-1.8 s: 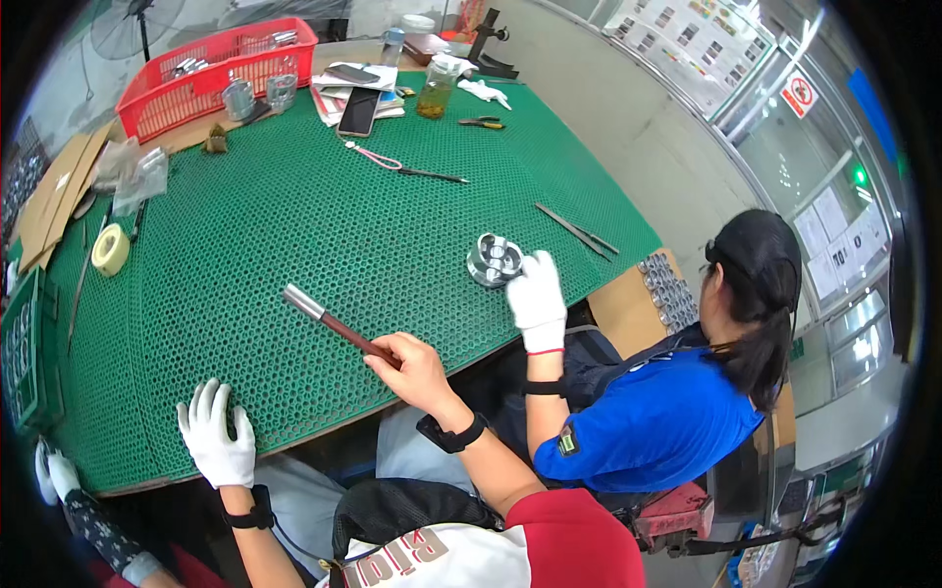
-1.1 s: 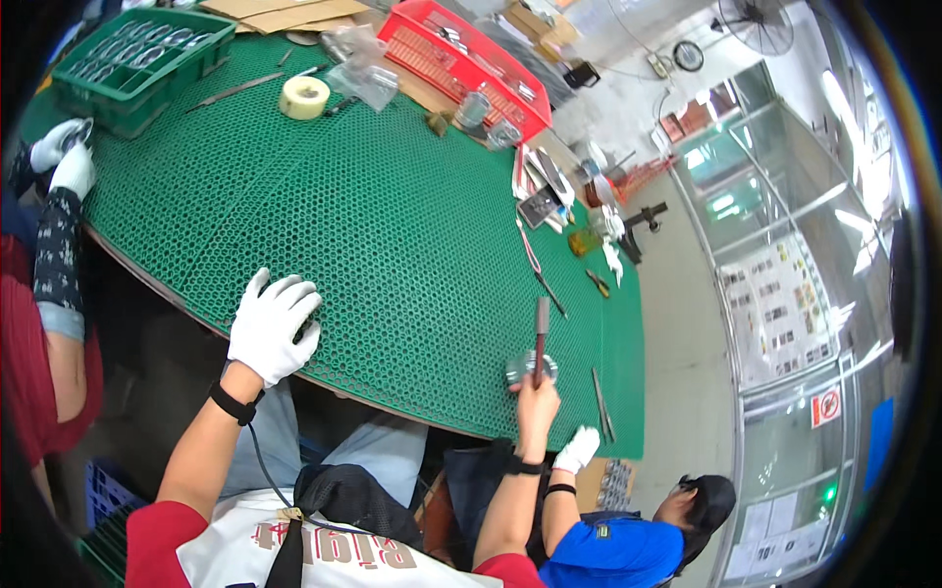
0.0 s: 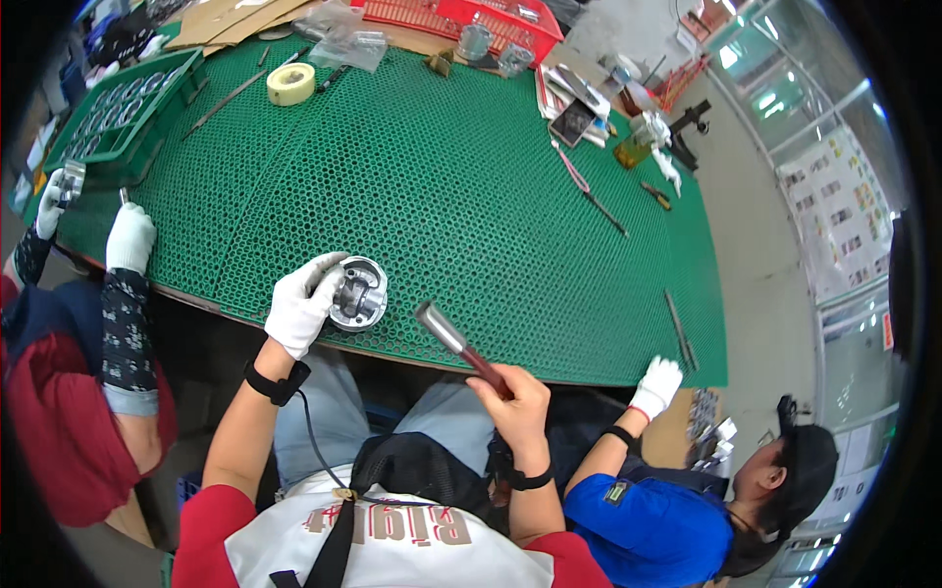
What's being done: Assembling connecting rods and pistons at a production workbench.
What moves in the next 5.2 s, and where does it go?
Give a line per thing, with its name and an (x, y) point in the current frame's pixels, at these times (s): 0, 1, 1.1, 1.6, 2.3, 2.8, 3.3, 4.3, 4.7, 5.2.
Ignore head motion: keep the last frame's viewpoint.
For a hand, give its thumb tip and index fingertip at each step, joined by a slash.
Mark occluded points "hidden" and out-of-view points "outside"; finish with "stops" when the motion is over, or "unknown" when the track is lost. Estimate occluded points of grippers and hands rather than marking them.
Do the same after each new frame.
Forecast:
red-handled rod tool with metal tip: (462, 350) (418, 329) (394, 320) (434, 334) (521, 273) (514, 274) (341, 85) (549, 309) (535, 318) (530, 302)
silver piston: (356, 293) (353, 296) (349, 296) (349, 300) (222, 227) (84, 207) (84, 207) (84, 207) (84, 207) hidden
left hand: (343, 274)/(343, 258) (368, 335)/(343, 258) (369, 335)/(343, 256) (375, 331)/(348, 258) (189, 226)/(230, 213) (262, 243)/(246, 199) (311, 285)/(300, 258) (317, 281)/(306, 253) (308, 285)/(300, 257) (303, 285)/(295, 258)
right hand: (470, 382)/(486, 366) (441, 350)/(455, 343) (410, 336)/(421, 328) (466, 365)/(476, 354) (526, 313)/(521, 313) (518, 315)/(515, 311) (376, 113)/(370, 89) (518, 315)/(518, 327) (511, 327)/(518, 350) (513, 317)/(510, 336)

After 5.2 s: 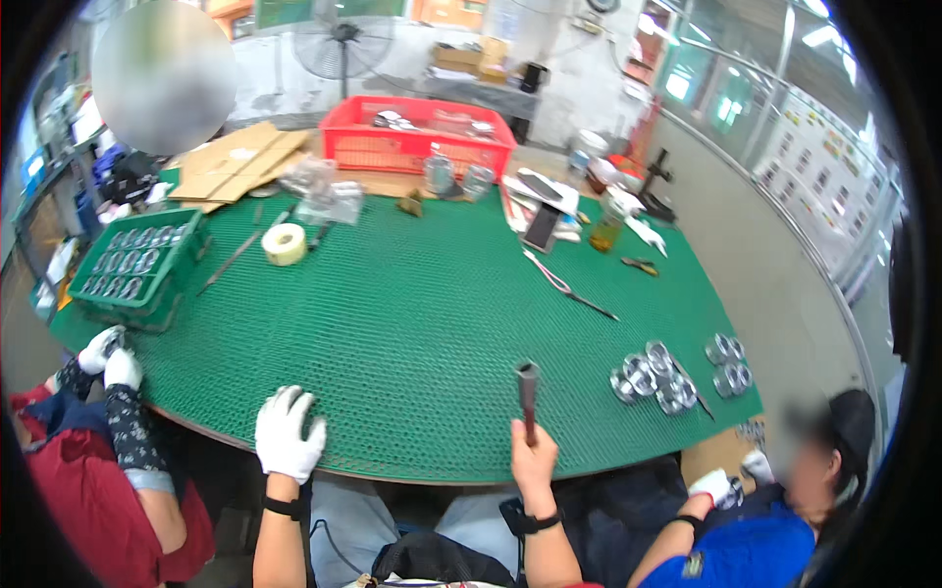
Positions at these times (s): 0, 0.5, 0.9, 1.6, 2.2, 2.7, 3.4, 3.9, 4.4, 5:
red-handled rod tool with metal tip: (528, 404) (486, 407) (474, 400) (449, 415) (461, 420) (458, 421) (448, 417) (462, 420) (475, 417) (435, 411)
left hand: (318, 422)/(307, 399) (313, 423)/(303, 400) (300, 418)/(291, 395) (299, 420)/(290, 396) (314, 423)/(304, 400) (311, 422)/(302, 398) (301, 418)/(293, 394) (313, 423)/(301, 401) (323, 424)/(307, 397) (292, 418)/(284, 390)
right hand: (514, 421)/(516, 438) (499, 429)/(512, 442) (501, 414)/(514, 430) (487, 418)/(501, 431) (495, 423)/(510, 437) (495, 425)/(508, 438) (489, 421)/(504, 433) (493, 423)/(510, 436) (506, 423)/(521, 430) (481, 417)/(492, 423)

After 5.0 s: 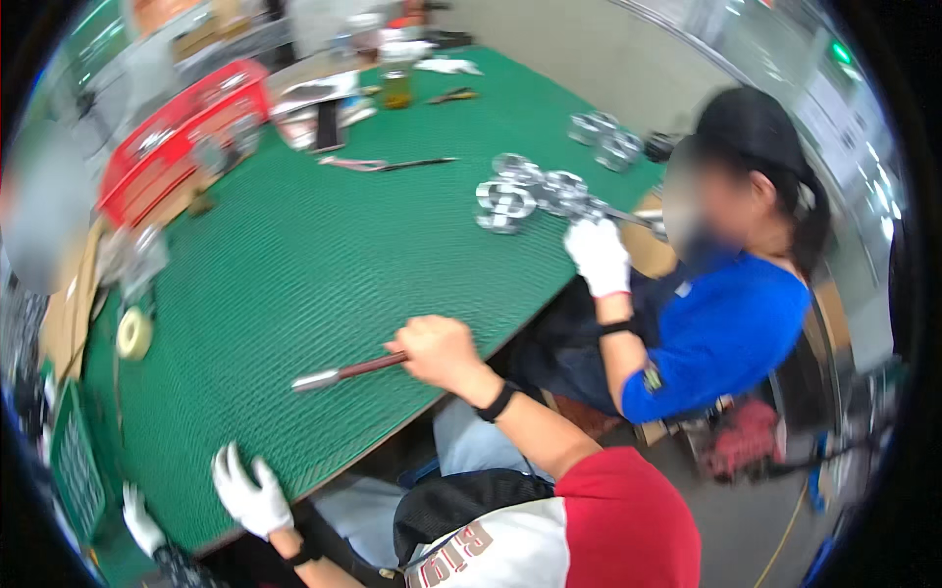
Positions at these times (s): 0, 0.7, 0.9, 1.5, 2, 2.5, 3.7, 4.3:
red-handled rod tool with metal tip: (350, 370) (383, 361) (379, 367) (430, 279) (424, 299) (368, 366) (363, 411) (367, 416)
silver piston: (589, 215) (589, 215) (589, 215) (436, 290) (413, 349) (290, 436) (296, 431) (300, 439)
left hand: (255, 464)/(230, 447) (270, 458)/(244, 442) (266, 462)/(240, 445) (320, 423)/(302, 385) (386, 328)/(384, 321) (269, 429)/(265, 417) (332, 443)/(268, 417) (331, 446)/(275, 421)
right hand: (395, 347)/(408, 346) (419, 343)/(441, 345) (413, 348)/(436, 350) (461, 303)/(468, 292) (434, 344)/(418, 314) (408, 397)/(411, 376) (406, 406)/(404, 392) (415, 409)/(412, 397)

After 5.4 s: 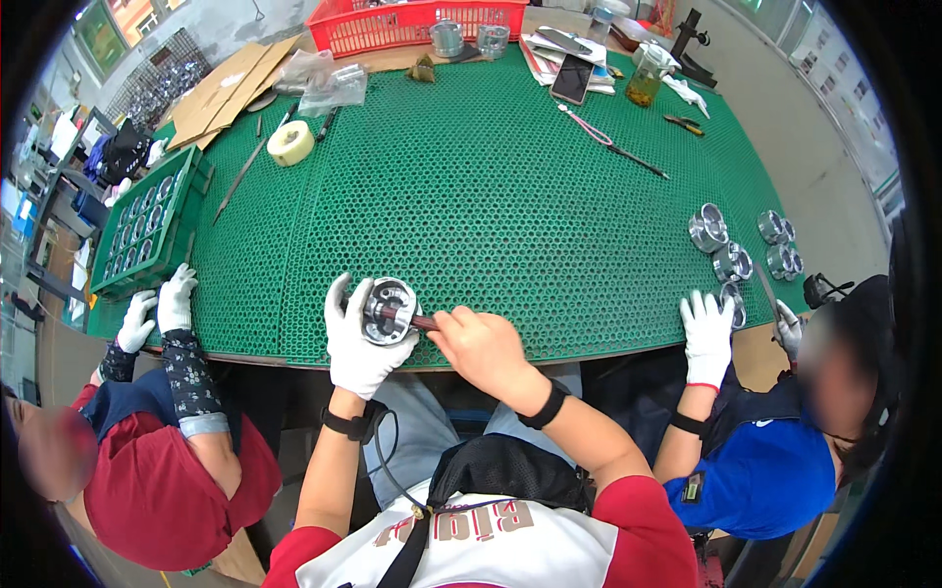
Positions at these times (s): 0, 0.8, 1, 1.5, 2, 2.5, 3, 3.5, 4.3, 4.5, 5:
red-handled rod tool with metal tip: (417, 320) (541, 253) (543, 255) (525, 241) (534, 319) (442, 392) (579, 416) (654, 227) (532, 260) (510, 262) (450, 260)
silver piston: (387, 312) (286, 278) (271, 271) (134, 299) stops
silver piston: (732, 306) (732, 306) (732, 306) (732, 306) (732, 306) (732, 306) (732, 306) (732, 306) (489, 291) (486, 286) (430, 274)
left hand: (413, 338)/(370, 282) (246, 292)/(281, 265) (227, 278)/(247, 254) (280, 317)/(260, 283) (366, 408)/(371, 384) (355, 401)/(357, 383) (388, 366)/(395, 345) (380, 357)/(385, 339) (482, 284)/(467, 253) (472, 284)/(454, 254) (418, 267)/(406, 239)
right hand: (435, 338)/(442, 323) (562, 297)/(559, 293) (561, 299)/(558, 295) (546, 288)/(548, 284) (538, 364)/(549, 355) (459, 430)/(450, 429) (578, 453)/(575, 441) (622, 253)/(616, 248) (512, 306)/(505, 303) (496, 306)/(489, 301) (461, 304)/(461, 294)

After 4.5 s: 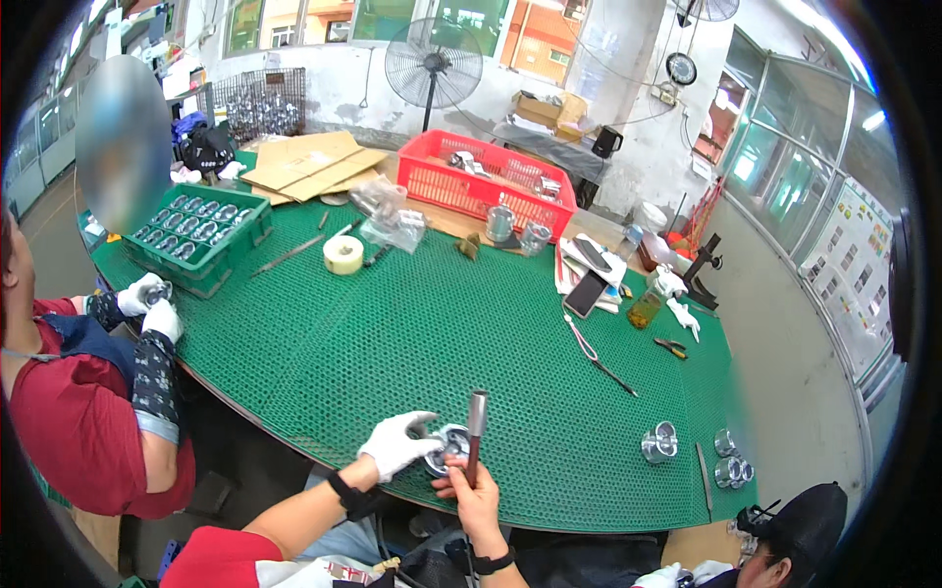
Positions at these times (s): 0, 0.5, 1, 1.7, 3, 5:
red-handled rod tool with metal tip: (475, 438) (429, 419) (452, 463) (422, 467) (511, 423) (360, 252)
silver piston: (449, 450) (406, 423) (372, 413) (372, 424) (379, 407) (276, 345)
left hand: (438, 444)/(432, 415) (400, 413)/(399, 387) (363, 423)/(341, 374) (377, 454)/(357, 397) (388, 432)/(358, 392) (351, 441)/(345, 424)
right hand: (451, 468)/(447, 462) (424, 456)/(426, 448) (460, 495)/(471, 485) (447, 494)/(454, 483) (501, 468)/(507, 453) (388, 280)/(383, 268)

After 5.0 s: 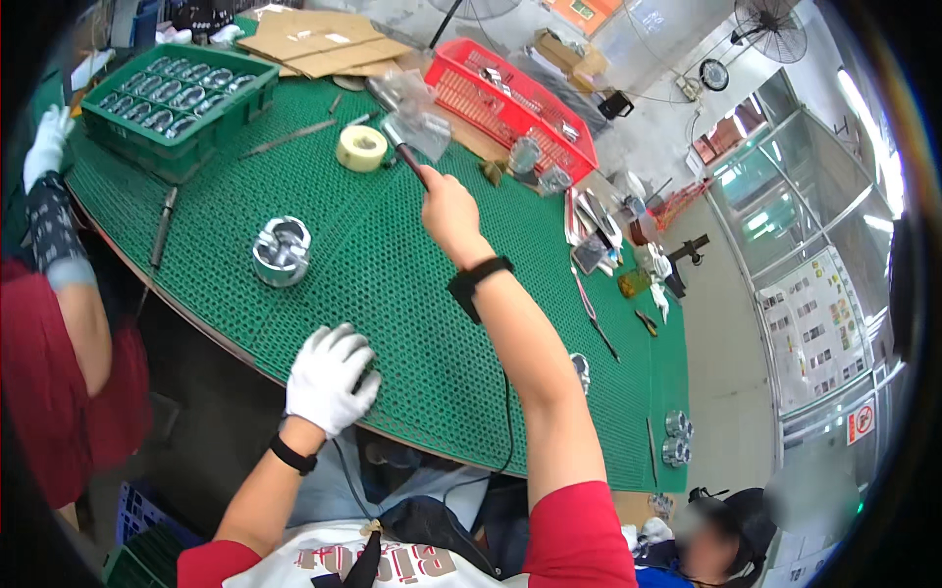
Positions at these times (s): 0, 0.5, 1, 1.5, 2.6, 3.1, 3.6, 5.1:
red-handled rod tool with metal tip: (403, 150) (399, 184) (588, 405) (588, 419) (449, 416) (440, 412) (447, 408) (497, 388)
silver piston: (578, 373) (578, 373) (578, 373) (565, 371) (393, 374) (392, 368) (401, 371) (302, 235)
left hand: (373, 374)/(369, 355) (371, 366)/(369, 348) (420, 396)/(440, 351) (566, 396)/(561, 357) (397, 410)/(383, 334) (405, 393)/(395, 356) (417, 394)/(407, 356) (296, 256)/(306, 212)
right hand: (430, 189)/(425, 174) (411, 231)/(413, 215) (549, 421)/(548, 426) (545, 425)/(545, 434) (474, 447)/(482, 438) (471, 442)/(480, 431) (476, 438)/(482, 427) (494, 423)/(493, 419)

